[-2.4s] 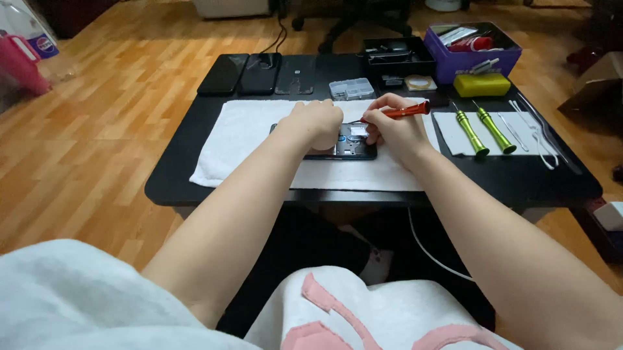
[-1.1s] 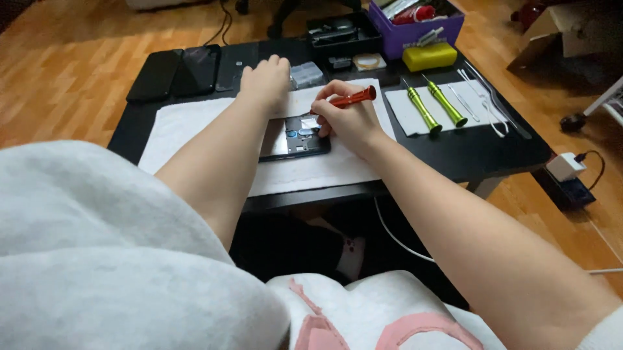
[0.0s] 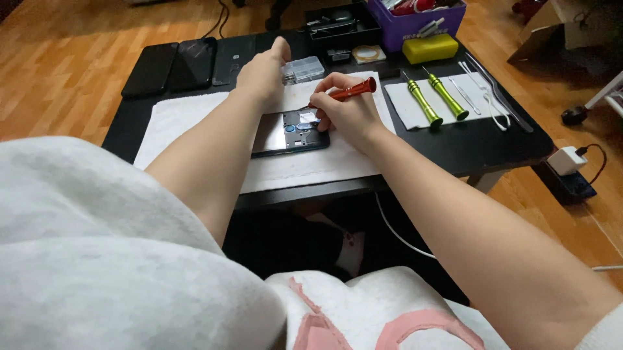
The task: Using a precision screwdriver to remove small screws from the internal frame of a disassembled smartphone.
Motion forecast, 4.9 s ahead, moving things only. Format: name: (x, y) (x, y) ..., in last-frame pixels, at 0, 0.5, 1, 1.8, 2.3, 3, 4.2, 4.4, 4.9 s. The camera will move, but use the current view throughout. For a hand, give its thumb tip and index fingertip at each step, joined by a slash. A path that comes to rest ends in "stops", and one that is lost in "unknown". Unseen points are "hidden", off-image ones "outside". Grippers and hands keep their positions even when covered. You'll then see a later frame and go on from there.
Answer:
red precision screwdriver: (346, 93) (345, 91) (312, 71) (285, 85) (283, 86) (282, 88) (292, 92) stops
left hand: (278, 83)/(289, 60) (271, 84)/(274, 63) (266, 109)/(272, 94) (268, 112)/(282, 109) (269, 113)/(282, 109) (266, 114)/(280, 115) (267, 111)/(281, 110) stops
right hand: (311, 98)/(312, 101) (309, 96)/(311, 96) (282, 92)/(296, 103) (273, 119)/(279, 116) (279, 128)/(275, 129) (265, 120)/(284, 124) (280, 131)/(287, 127) (291, 132)/(283, 133) (269, 120)/(283, 127)

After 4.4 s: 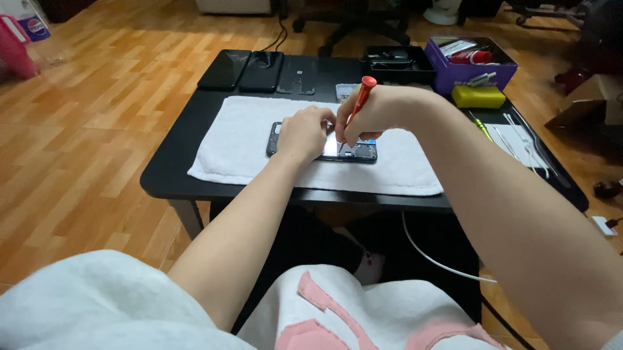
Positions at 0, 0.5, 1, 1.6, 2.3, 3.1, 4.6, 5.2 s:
right hand: (349, 143)/(341, 143) (332, 129)/(342, 138) (343, 147)/(339, 140) (332, 127)/(343, 136) (345, 146)/(337, 146) (339, 141)/(342, 138) (346, 145)/(334, 145) (336, 137)/(345, 138)

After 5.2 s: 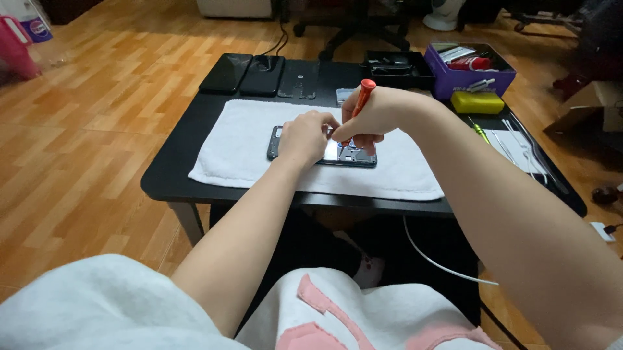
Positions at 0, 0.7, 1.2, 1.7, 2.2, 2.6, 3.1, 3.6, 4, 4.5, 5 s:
right hand: (336, 140)/(345, 142) (333, 133)/(334, 144) (339, 139)/(344, 138) (349, 150)/(341, 148) (345, 143)/(337, 148) (325, 125)/(330, 140) (347, 148)/(343, 140) (335, 123)/(343, 132) (342, 132)/(354, 136) (341, 144)/(339, 138) (338, 141)/(335, 140)

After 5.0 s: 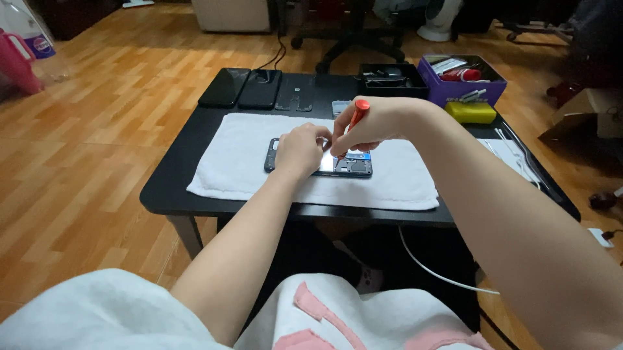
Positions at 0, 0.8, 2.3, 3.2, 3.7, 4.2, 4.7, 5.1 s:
right hand: (333, 154)/(331, 153) (334, 148)/(341, 145) (336, 146)/(336, 145) (336, 151)/(330, 146) (334, 144)/(343, 148) (349, 155)/(336, 156) (326, 135)/(339, 147) (341, 161)/(335, 152)

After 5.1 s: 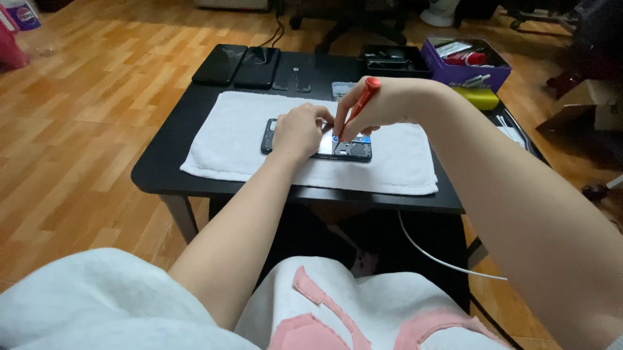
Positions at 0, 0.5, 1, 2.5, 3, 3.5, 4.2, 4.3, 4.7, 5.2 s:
right hand: (341, 143)/(335, 134) (326, 129)/(328, 141) (338, 139)/(336, 133) (340, 140)/(330, 140) (338, 136)/(338, 132) (348, 142)/(336, 143) (335, 133)/(338, 134) (336, 138)/(337, 135) (349, 141)/(335, 140) (332, 126)/(333, 136)

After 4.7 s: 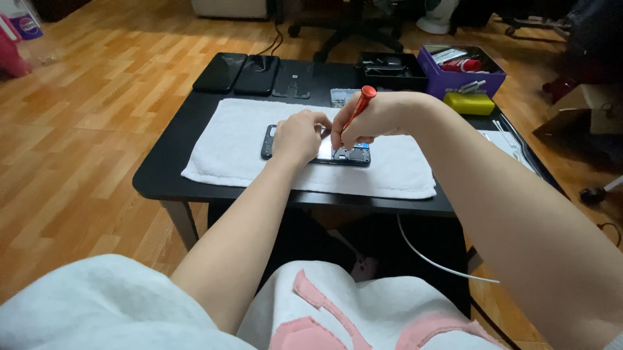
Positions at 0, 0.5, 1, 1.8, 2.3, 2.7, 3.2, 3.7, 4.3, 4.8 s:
red precision screwdriver: (354, 115) (355, 112) (357, 119) (358, 117) (362, 116) (368, 114) (392, 116) (394, 117) (409, 118) (403, 118)
left hand: (317, 129)/(330, 130) (319, 127)/(330, 128) (318, 126)/(330, 125) (335, 159)/(337, 157) (330, 157)/(334, 157) (333, 156)/(332, 157) (326, 150)/(331, 154) (322, 148)/(332, 152) (329, 110)/(328, 114) (339, 109)/(343, 107)
right hand: (347, 148)/(333, 147) (330, 133)/(331, 143) (342, 153)/(331, 149) (345, 152)/(332, 148) (347, 152)/(334, 146) (352, 148)/(344, 140) (361, 133)/(353, 127) (365, 130)/(355, 125) (382, 123)/(374, 117) (374, 124)/(367, 118)

